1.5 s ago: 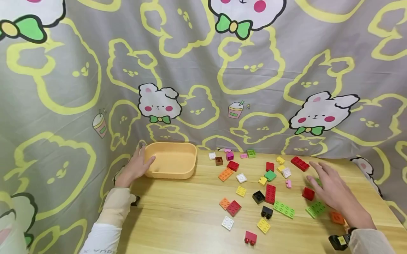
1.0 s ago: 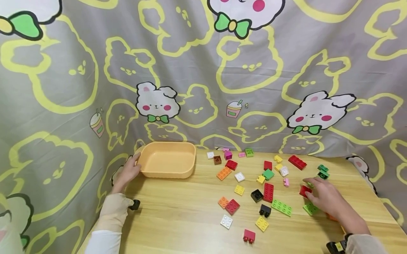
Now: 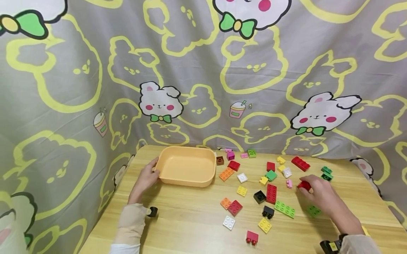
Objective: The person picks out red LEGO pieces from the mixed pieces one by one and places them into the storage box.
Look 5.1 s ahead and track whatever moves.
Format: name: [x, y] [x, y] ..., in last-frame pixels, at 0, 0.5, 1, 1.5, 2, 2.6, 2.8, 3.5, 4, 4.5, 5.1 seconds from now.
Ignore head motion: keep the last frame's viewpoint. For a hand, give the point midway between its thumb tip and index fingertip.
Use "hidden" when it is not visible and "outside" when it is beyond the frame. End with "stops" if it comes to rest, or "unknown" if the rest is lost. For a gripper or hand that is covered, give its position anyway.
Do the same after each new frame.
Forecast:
red square LEGO brick: [304, 186] [261, 172] [225, 165] [206, 166] [201, 174] [201, 175] stops
right hand: [301, 186] [258, 173] [220, 166] [205, 168] [202, 176] [202, 177] [200, 171] [218, 190] [235, 227] [247, 244] [244, 245]

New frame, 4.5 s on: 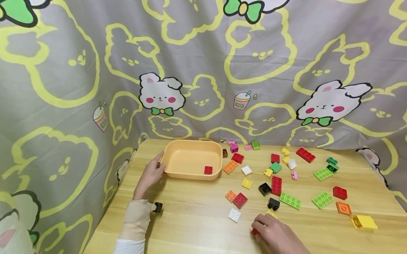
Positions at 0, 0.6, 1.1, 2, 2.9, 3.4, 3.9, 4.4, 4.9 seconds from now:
red square LEGO brick: [256, 230] [255, 228] [256, 228] [239, 200] [201, 164] [190, 162] [192, 168] [194, 169] [195, 169]
right hand: [254, 238] [251, 239] [254, 234] [239, 199] [199, 167] [191, 165] [194, 169] [192, 167] [208, 163]

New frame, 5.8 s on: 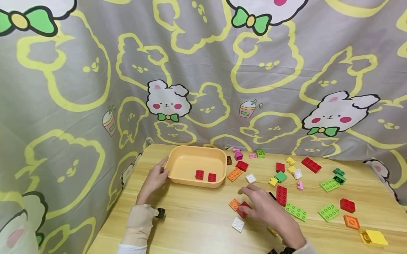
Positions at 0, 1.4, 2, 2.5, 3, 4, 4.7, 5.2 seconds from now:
red rectangular LEGO piece: [243, 210] [242, 208] [242, 194] [220, 173] [195, 163] [182, 174] stops
right hand: [239, 203] [242, 212] [241, 195] [219, 174] [193, 167] [184, 174] [196, 167] [223, 184]

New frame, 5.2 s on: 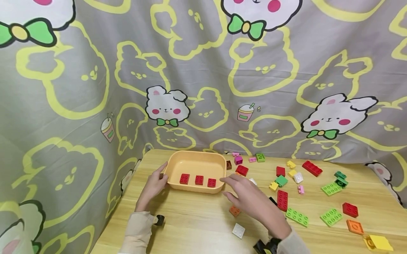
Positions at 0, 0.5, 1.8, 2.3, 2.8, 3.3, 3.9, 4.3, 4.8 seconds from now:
long red LEGO brick: [282, 200] hidden [282, 199] [282, 199] [281, 198] [281, 195] [276, 184] [257, 175] [229, 168]
right hand: [221, 188] [249, 187] [279, 198] [280, 196] [280, 197] [281, 195] [275, 186] [255, 177] [226, 170]

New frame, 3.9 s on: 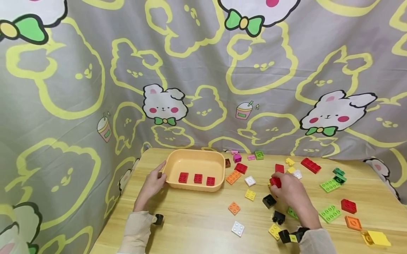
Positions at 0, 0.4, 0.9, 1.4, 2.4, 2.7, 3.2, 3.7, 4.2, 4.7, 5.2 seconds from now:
long red LEGO brick: [275, 182] [256, 174] [228, 167] [209, 164] [208, 172] stops
right hand: [274, 184] [254, 175] [225, 168] [206, 168] [206, 171] [203, 167] [216, 155] [237, 160] [239, 169] stops

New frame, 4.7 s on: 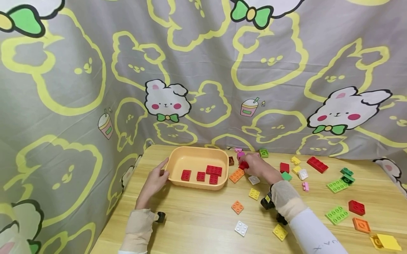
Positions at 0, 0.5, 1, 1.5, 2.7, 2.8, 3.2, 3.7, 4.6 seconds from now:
small red LEGO brick: [244, 165] [244, 163] [241, 156] [222, 156] [195, 165] stops
right hand: [243, 169] [242, 166] [237, 159] [220, 159] [195, 167] [195, 168] [195, 168] [194, 162] [251, 158]

